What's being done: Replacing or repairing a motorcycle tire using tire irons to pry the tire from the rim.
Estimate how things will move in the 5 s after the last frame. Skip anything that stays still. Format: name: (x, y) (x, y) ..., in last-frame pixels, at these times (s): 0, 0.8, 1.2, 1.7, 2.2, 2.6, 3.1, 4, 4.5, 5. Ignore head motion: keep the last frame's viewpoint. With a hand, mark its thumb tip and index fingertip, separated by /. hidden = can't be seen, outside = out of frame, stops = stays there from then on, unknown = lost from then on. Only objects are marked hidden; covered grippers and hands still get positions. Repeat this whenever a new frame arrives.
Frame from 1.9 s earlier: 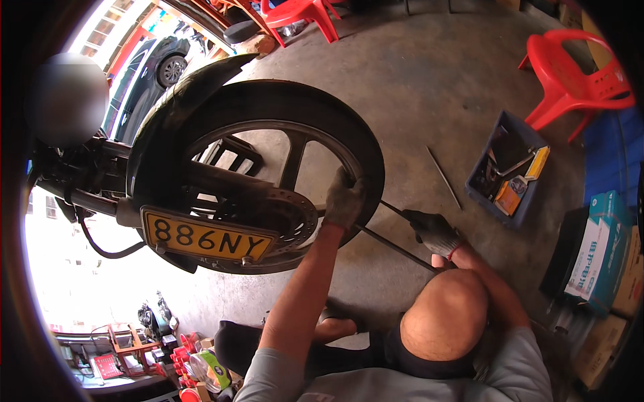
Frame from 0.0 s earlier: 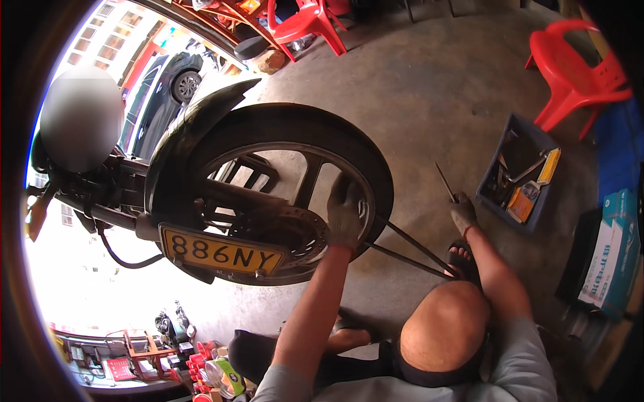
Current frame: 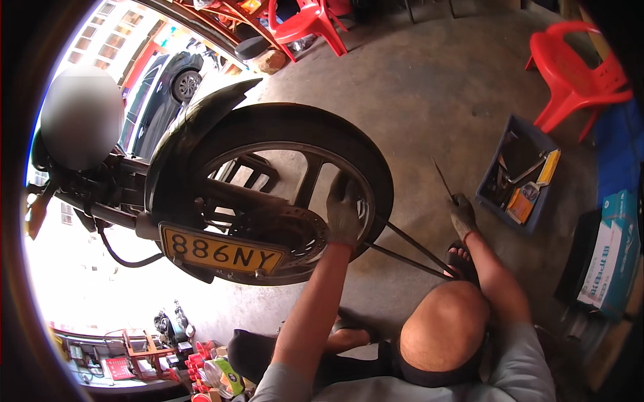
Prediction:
thin steel tire iron: (450, 189) (422, 187) (422, 173) (424, 179) (420, 181) (409, 188) (428, 173) (443, 157) (449, 162) (448, 165)
motorcycle front wheel with tire: (280, 206) (280, 207) (279, 204) (266, 213) (271, 215) (268, 217) (213, 269) (275, 213) (292, 199) (290, 198)
left hand: (360, 181)/(357, 169) (367, 161)/(363, 161) (365, 166)/(363, 165) (332, 172)/(324, 161) (259, 123)/(263, 118) (282, 124)/(277, 121) (196, 279)/(199, 260) (232, 254)/(225, 245) (262, 271)/(263, 262) (259, 271)/(257, 260)
right hand: (454, 201)/(455, 201) (432, 190)/(429, 190) (432, 176)/(428, 176) (439, 196)/(429, 190) (433, 194)/(426, 191) (423, 189)/(410, 198) (439, 175)/(421, 177) (444, 175)/(430, 170) (436, 181)/(427, 175) (430, 195)/(424, 190)

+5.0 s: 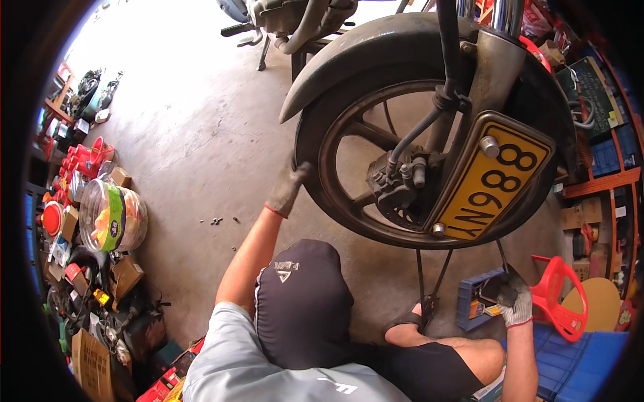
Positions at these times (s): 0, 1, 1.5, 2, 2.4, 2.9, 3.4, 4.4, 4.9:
thin steel tire iron: (505, 264) (501, 259) (498, 259) (491, 258) (490, 256) (489, 256) (487, 259) (484, 244) (477, 221)
long dark tire iron: (442, 274) (442, 274) (442, 274) (442, 274) (442, 274) (442, 274) (442, 274) (455, 277) (494, 287)
left hand: (306, 162)/(307, 147) (317, 117)/(315, 102) (319, 125)/(316, 107) (299, 148)/(303, 136) (298, 169)/(307, 166) (306, 208)/(306, 195) (471, 301)/(462, 286) (468, 259)/(468, 248) (455, 237)/(448, 230)
right hand: (513, 279)/(510, 272) (507, 271)/(505, 265) (497, 265)/(496, 259) (482, 256)/(483, 256) (479, 254)/(479, 255) (479, 251)/(479, 252) (486, 245)/(474, 247) (442, 278)/(436, 278) (479, 293)/(473, 284)

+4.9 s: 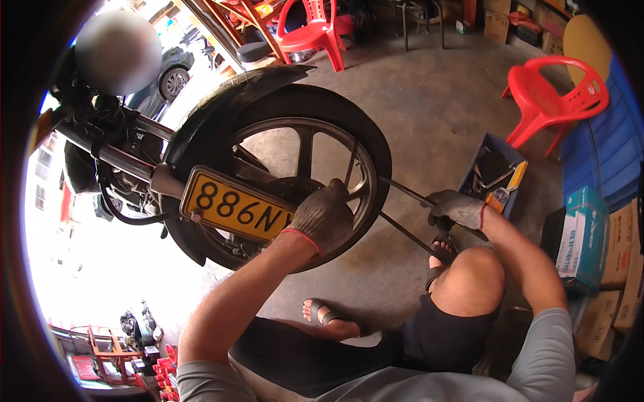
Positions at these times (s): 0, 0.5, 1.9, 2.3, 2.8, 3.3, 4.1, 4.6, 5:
thin steel tire iron: (347, 181) (343, 173) (344, 181) (356, 177) (346, 177) (337, 179) (362, 162) (371, 152) (370, 161)
long dark tire iron: (425, 200) (435, 198) (345, 237) (346, 232) (337, 233) (335, 233) (382, 198) (391, 189) (390, 202)
long dark tire iron: (413, 237) (413, 237) (413, 237) (413, 237) (409, 234) (445, 182) (433, 200) (429, 187) (420, 198)
motorcycle front wheel with tire: (285, 188) (285, 188) (285, 188) (285, 188) (285, 188) (278, 192) (294, 183) (298, 184) (292, 185)
left hand: (342, 213)/(334, 214) (339, 209)/(333, 210) (352, 218)/(340, 198) (356, 222)/(352, 200) (349, 220)/(347, 197) (352, 219)/(345, 197) (388, 188)/(383, 189) (393, 176)/(394, 185) (397, 185)/(393, 194)
right hand: (435, 212)/(427, 209) (445, 211)/(433, 211) (356, 200)/(342, 195) (354, 193)/(346, 189) (410, 236)/(415, 232) (465, 187)/(465, 186) (423, 196)/(424, 197) (425, 187)/(424, 188) (418, 200)/(420, 200)

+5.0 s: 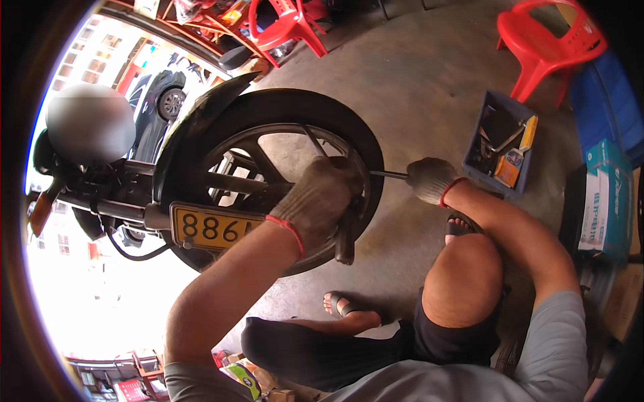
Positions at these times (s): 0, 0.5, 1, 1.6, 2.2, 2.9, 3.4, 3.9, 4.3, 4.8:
thin steel tire iron: (327, 161) (305, 174) (310, 169) (312, 163) (306, 155) (310, 153) (305, 158) (286, 166) stops
long dark tire iron: (348, 206) (323, 220) (326, 218) (327, 204) (328, 187) (334, 184) (326, 169) (311, 174) stops
long dark tire iron: (416, 178) (413, 171) (413, 167) (428, 159) (420, 176) (352, 230) (357, 198) (438, 163) (443, 166) (442, 140)
motorcycle front wheel with tire: (274, 193) (266, 195) (276, 192) (279, 193) (280, 196) (282, 194) (288, 189) (282, 194) stops
left hand: (363, 180)/(361, 190) (330, 207)/(322, 198) (330, 219)/(324, 200) (327, 208)/(327, 200) (327, 193)/(328, 188) (332, 195)/(327, 185) (335, 196)/(333, 191) (313, 203)/(307, 187) (303, 199)/(303, 187) (300, 205)/(304, 190)
right hand: (413, 181)/(416, 180) (413, 172)/(418, 172) (413, 168)/(418, 168) (441, 168)/(444, 168) (425, 183)/(421, 189) (347, 239)/(348, 241) (353, 226)/(353, 222) (449, 175)/(456, 174) (452, 173)/(460, 174) (453, 142)/(456, 140)

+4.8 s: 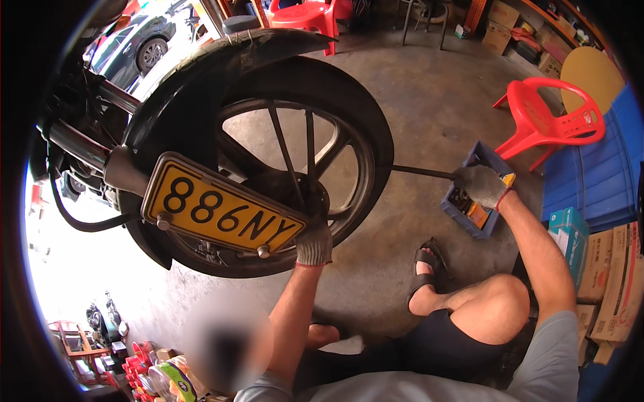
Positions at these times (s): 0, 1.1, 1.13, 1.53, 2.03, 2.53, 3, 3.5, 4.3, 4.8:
thin steel tire iron: (285, 154) (298, 160) (294, 159) (256, 163) (264, 161) (266, 153) (276, 154) (297, 157) (363, 236) (136, 314)
long dark tire iron: (312, 171) (313, 173) (312, 173) (292, 170) (297, 166) (295, 161) (300, 163) (314, 168) (369, 237) (142, 319)
long dark tire iron: (448, 176) (432, 200) (433, 196) (443, 161) (450, 143) (448, 150) (448, 153) (424, 229) (423, 230) (443, 193)
left hand: (293, 201)/(300, 186) (304, 211)/(307, 190) (300, 210)/(303, 190) (296, 196)/(293, 182) (299, 195)/(296, 182) (302, 191)/(297, 182) (298, 193)/(296, 183) (307, 202)/(303, 185) (366, 243)/(369, 234) (152, 326)/(153, 307)
right hand: (457, 180)/(458, 179) (435, 205)/(436, 208) (435, 201)/(436, 203) (450, 165)/(452, 165) (460, 146)/(461, 145) (456, 152)/(458, 152) (456, 153)/(457, 152) (420, 228)/(420, 241) (418, 226)/(415, 235) (447, 190)/(439, 198)

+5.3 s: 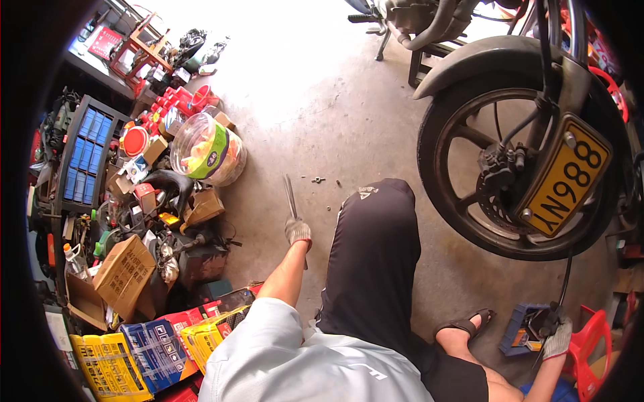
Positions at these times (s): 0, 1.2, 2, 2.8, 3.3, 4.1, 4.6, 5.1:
long dark tire iron: (562, 299) (582, 303) (533, 243) (557, 299) (559, 300) (558, 304) (578, 284) (544, 292)
left hand: (299, 218)/(296, 217) (416, 124)/(412, 109) (417, 121)/(414, 110) (414, 111)/(410, 90) (417, 113)/(411, 92) (420, 112)/(415, 93) (411, 113)/(405, 90) (424, 116)/(416, 95)
right hand: (562, 307)/(555, 304) (586, 305)/(574, 306) (516, 241)/(514, 243) (559, 306)/(556, 303) (559, 308)/(556, 306) (556, 309)/(554, 312) (578, 288)/(577, 286) (542, 289)/(535, 290)

